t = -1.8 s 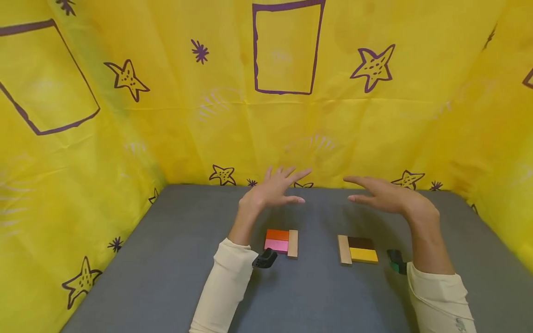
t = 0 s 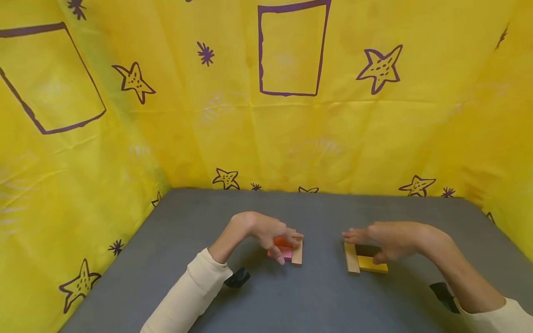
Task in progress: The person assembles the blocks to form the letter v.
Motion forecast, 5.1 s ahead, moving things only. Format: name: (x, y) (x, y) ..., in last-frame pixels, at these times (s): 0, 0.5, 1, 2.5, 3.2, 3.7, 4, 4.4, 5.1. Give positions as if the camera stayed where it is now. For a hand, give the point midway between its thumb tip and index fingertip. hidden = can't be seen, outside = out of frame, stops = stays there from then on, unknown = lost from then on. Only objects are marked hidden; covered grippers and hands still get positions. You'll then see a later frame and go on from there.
plain wooden block: (297, 251) (298, 250) (303, 251) (308, 253) (311, 259) stops
plain wooden block: (351, 257) (352, 257) (352, 257) (341, 254) (340, 262) (340, 266) stops
left hand: (290, 257) (287, 269) (291, 276) (295, 280) (298, 286) unknown
right hand: (355, 256) (366, 271) (365, 274) (357, 271) (357, 288) (354, 296) stops

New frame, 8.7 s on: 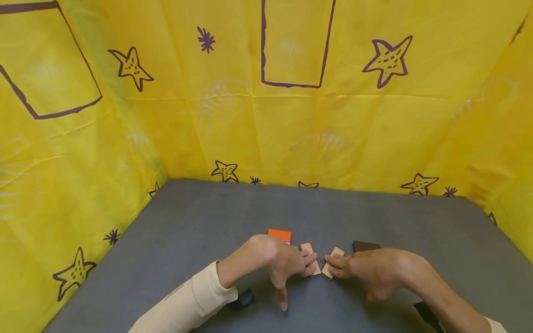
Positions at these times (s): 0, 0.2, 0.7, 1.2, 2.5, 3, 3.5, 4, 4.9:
right hand: (347, 293) (347, 293) (348, 292) (348, 292) (339, 273) (359, 251) (369, 251) (366, 255) (367, 243)

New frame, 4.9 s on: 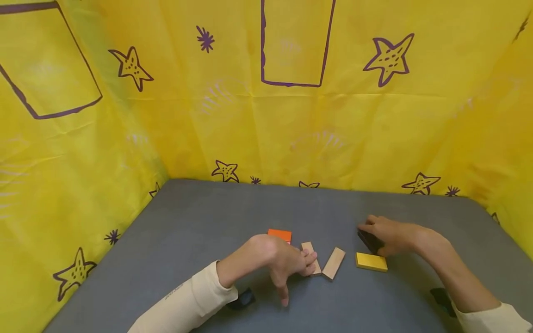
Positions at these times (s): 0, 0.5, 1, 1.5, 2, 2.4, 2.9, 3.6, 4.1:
dark brown block: (371, 241) (370, 242) (370, 241) (371, 241) (370, 242) (370, 241) (369, 241) (365, 238) (361, 233)
right hand: (368, 243) (368, 243) (368, 242) (368, 243) (368, 244) (368, 244) (367, 243) (361, 242) (356, 235)

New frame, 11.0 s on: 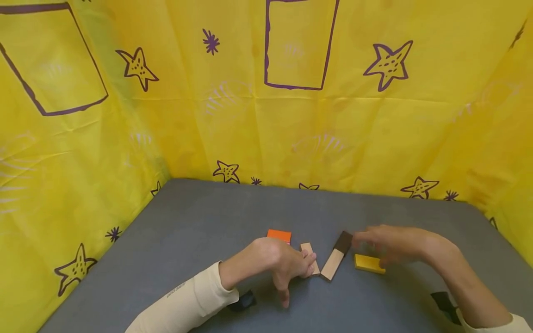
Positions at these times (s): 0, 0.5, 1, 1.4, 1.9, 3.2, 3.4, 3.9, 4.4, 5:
yellow block: (370, 264) (369, 264) (374, 266) (376, 262) (374, 238) (357, 216) (355, 218) (351, 225) stops
right hand: (367, 264) (374, 275) (377, 273) (376, 269) (368, 245) (349, 219) (347, 224) (346, 229) (348, 233) (349, 235)

